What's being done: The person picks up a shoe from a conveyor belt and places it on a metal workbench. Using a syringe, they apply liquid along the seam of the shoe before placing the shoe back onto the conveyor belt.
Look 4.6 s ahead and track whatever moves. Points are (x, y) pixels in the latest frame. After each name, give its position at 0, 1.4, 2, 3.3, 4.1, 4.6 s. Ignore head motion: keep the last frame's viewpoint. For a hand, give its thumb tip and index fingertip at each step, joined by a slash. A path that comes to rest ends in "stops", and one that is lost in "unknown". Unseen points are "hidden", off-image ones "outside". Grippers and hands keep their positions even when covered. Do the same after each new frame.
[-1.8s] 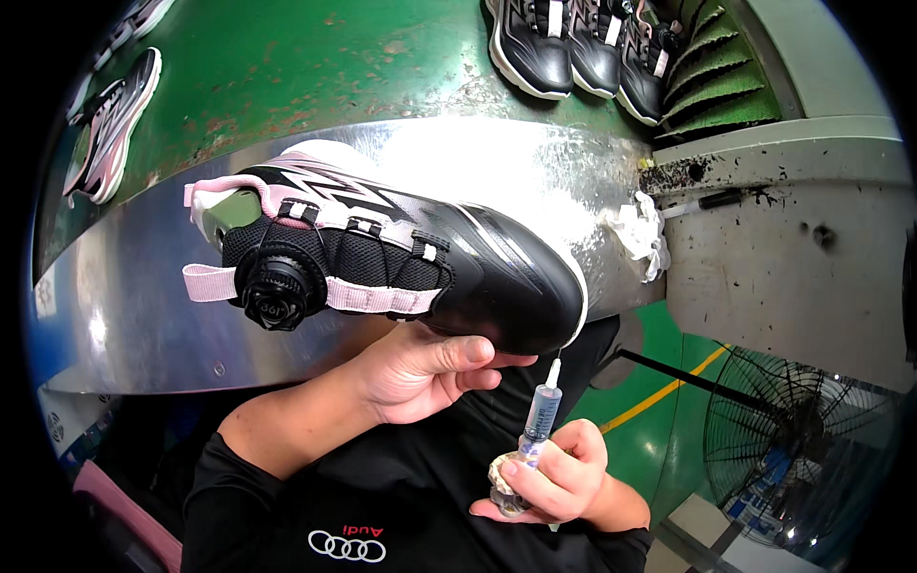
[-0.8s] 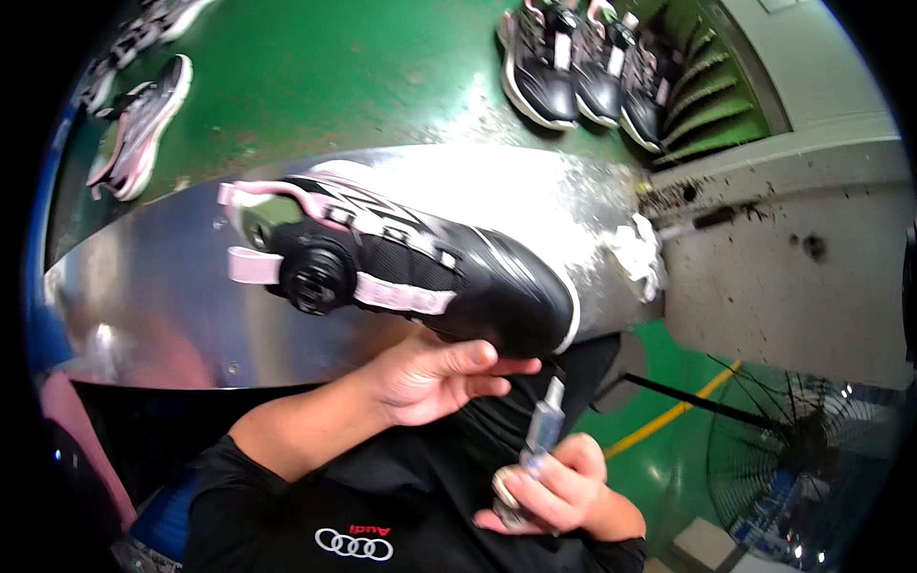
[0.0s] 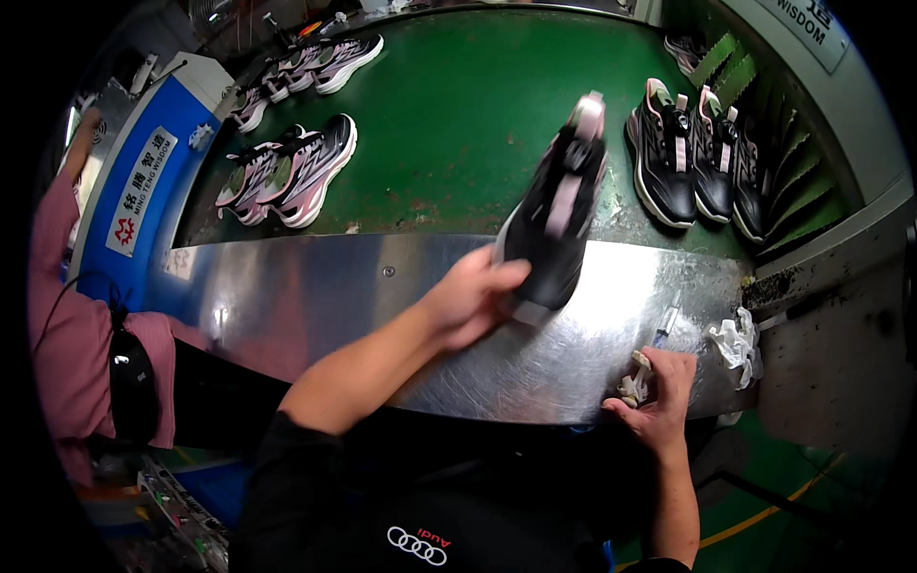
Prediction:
black and pink sneaker: (556, 215) (624, 161) stops
black and pink sneaker: (314, 172) (370, 272) (391, 286) (346, 325) (338, 293) (402, 278)
clear plastic syringe: (656, 345) (661, 350) (678, 375) (571, 368) stops
left hand: (524, 276)/(540, 260) (338, 352)/(306, 280) (385, 193)/(389, 200) (465, 364)/(473, 268) (446, 349)/(457, 249) (425, 298)/(443, 217)
right hand: (604, 399)/(644, 353) (606, 405)/(652, 360) (627, 435)/(668, 388) (744, 490)/(618, 396) (715, 511)/(607, 397) (681, 505)/(608, 391)

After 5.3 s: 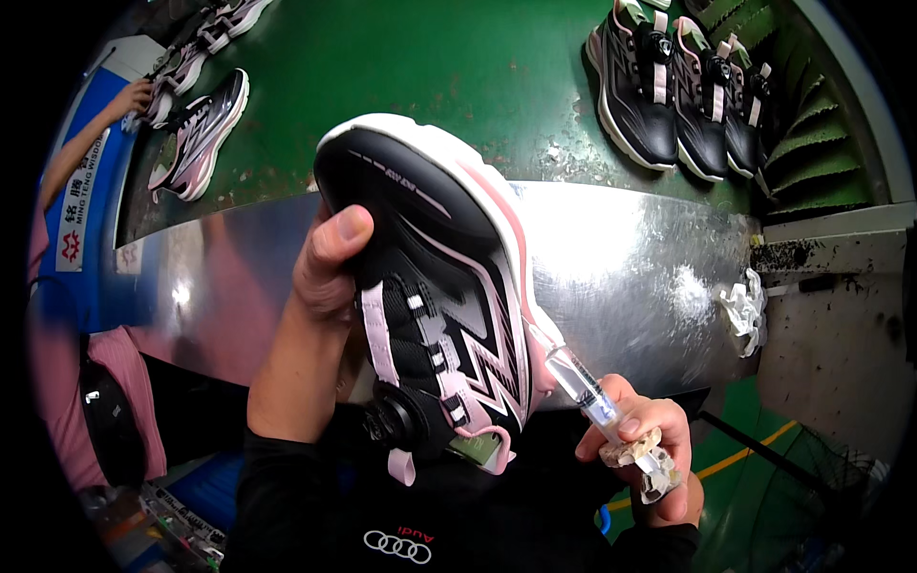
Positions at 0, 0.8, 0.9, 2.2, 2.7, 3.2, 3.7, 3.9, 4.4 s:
black and pink sneaker: (437, 294) (436, 290) (436, 291) (407, 336) (446, 355) (444, 365) (489, 374) (503, 366) (529, 353)
clear plastic syringe: (590, 397) (582, 436) (582, 435) (534, 409) (539, 428) (555, 504) (617, 544) (639, 537) (647, 520)
left hand: (358, 208)/(428, 145) (349, 160)/(412, 146) (351, 159)/(411, 146) (285, 362)/(290, 348) (362, 466)/(384, 392) (406, 489)/(448, 419) (503, 476)/(545, 448) (536, 458)/(568, 431) (576, 433)/(595, 410)
right hand: (679, 533)/(616, 435) (644, 547)/(605, 470) (643, 546)/(605, 469) (544, 527)/(540, 442) (549, 548)/(545, 462) outside/(561, 534) outside outside outside/(625, 567)

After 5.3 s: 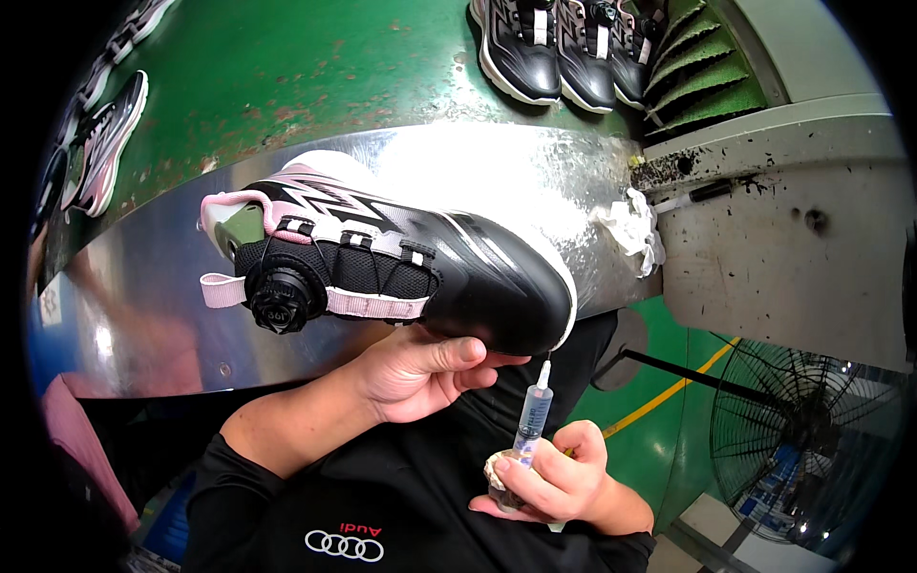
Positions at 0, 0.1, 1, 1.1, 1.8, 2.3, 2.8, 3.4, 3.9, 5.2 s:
black and pink sneaker: (390, 261) (390, 261) (395, 255) (400, 254) (305, 288) (479, 39) stops
black and pink sneaker: (107, 145) (107, 145) (107, 145) (107, 145) (107, 145) (107, 145) (119, 131) (139, 160) (233, 223) (359, 277)
clear plastic syringe: (530, 427) (530, 427) (527, 418) (527, 417) (527, 244) (538, 243) (524, 240) (526, 236) (576, 265) (484, 287)
left hand: (473, 349)/(503, 315) (472, 348)/(503, 315) (479, 345)/(511, 308) (480, 343)/(511, 307) (277, 405)/(310, 317) (278, 139)/(291, 132) (114, 178)/(97, 164) (107, 204)/(95, 179) (154, 204)/(158, 166) (276, 283)/(287, 149)
right hand: (488, 487)/(498, 464) (488, 483)/(498, 462) (484, 473)/(499, 451) (486, 473)/(500, 451) (478, 317)/(517, 261) (483, 310)/(525, 258) (474, 309)/(511, 258) (471, 306)/(513, 256) (523, 328)/(567, 268) (748, 417)/(565, 320)

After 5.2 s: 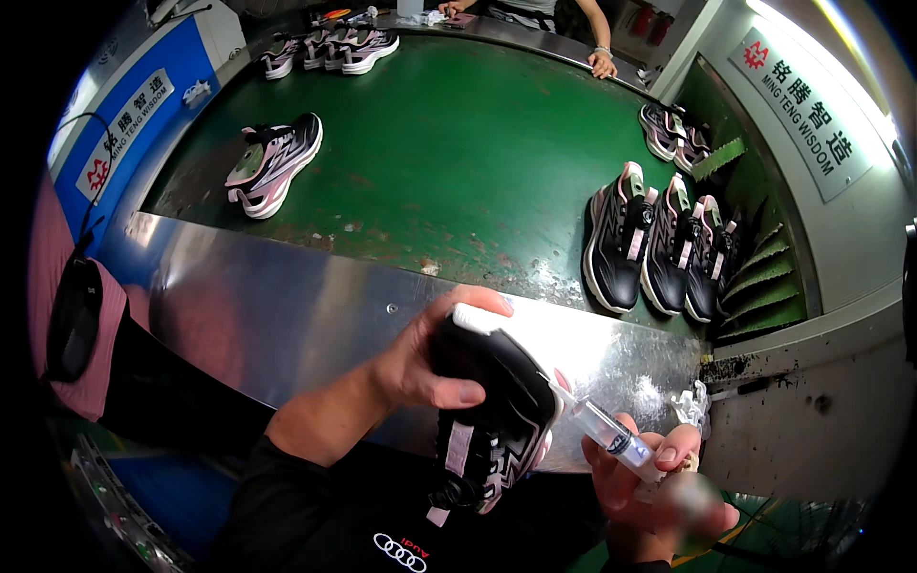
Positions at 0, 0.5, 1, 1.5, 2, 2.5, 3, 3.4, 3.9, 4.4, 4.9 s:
black and pink sneaker: (494, 408) (501, 423) (499, 417) (483, 406) (465, 385) (458, 367) (450, 364) (449, 364) (442, 368) (403, 371) (383, 378)
clear plastic syringe: (620, 441) (600, 438) (600, 437) (591, 434) (577, 433) (560, 444) (545, 476) (540, 494) (536, 494) (530, 483) (520, 469)
left hand: (473, 401)/(501, 310) (481, 431)/(510, 338) (477, 420)/(501, 324) (461, 394)/(485, 295) (449, 352)/(469, 265) (447, 309)/(487, 266) (423, 280)/(464, 264) (416, 264)/(462, 266) (421, 250)/(461, 257) (363, 253)/(389, 262) (317, 316)/(332, 300)
right hand: (737, 515)/(658, 461) (739, 509)/(650, 456) (720, 528)/(642, 467) (697, 540)/(630, 464) (656, 548)/(607, 460) (625, 548)/(581, 467) (602, 570)/(563, 500) outside/(556, 519) outside/(550, 519) outside/(538, 509) (523, 563)/(527, 494)

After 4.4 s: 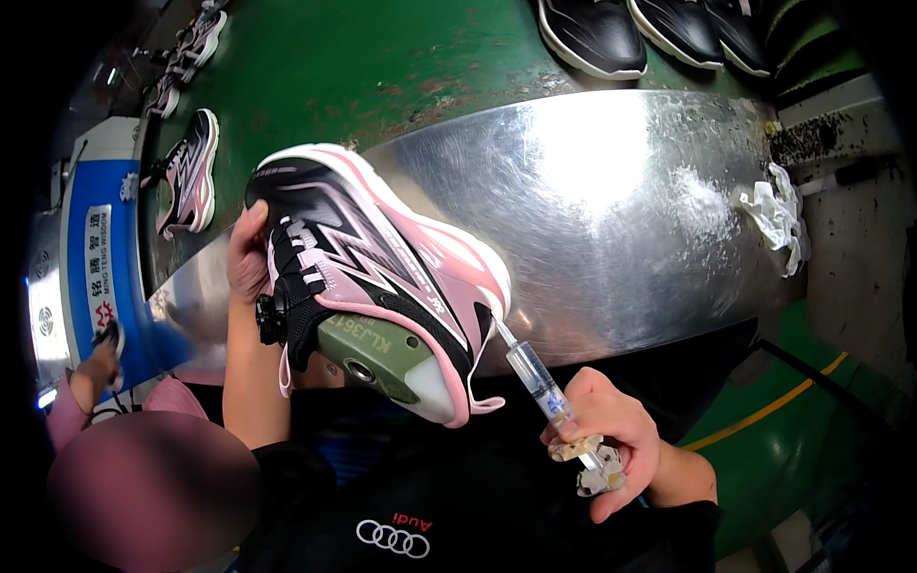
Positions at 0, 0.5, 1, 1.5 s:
black and pink sneaker: (375, 279) (364, 295) (364, 313) (393, 327)
clear plastic syringe: (545, 390) (522, 375) (510, 380) (512, 392)
left hand: (254, 199)/(293, 182) (252, 286)/(272, 255) (267, 349)/(280, 333) (322, 420)/(339, 354)
right hand: (586, 523)/(557, 434) (547, 511)/(531, 417) (531, 508)/(518, 426) (528, 521)/(518, 435)

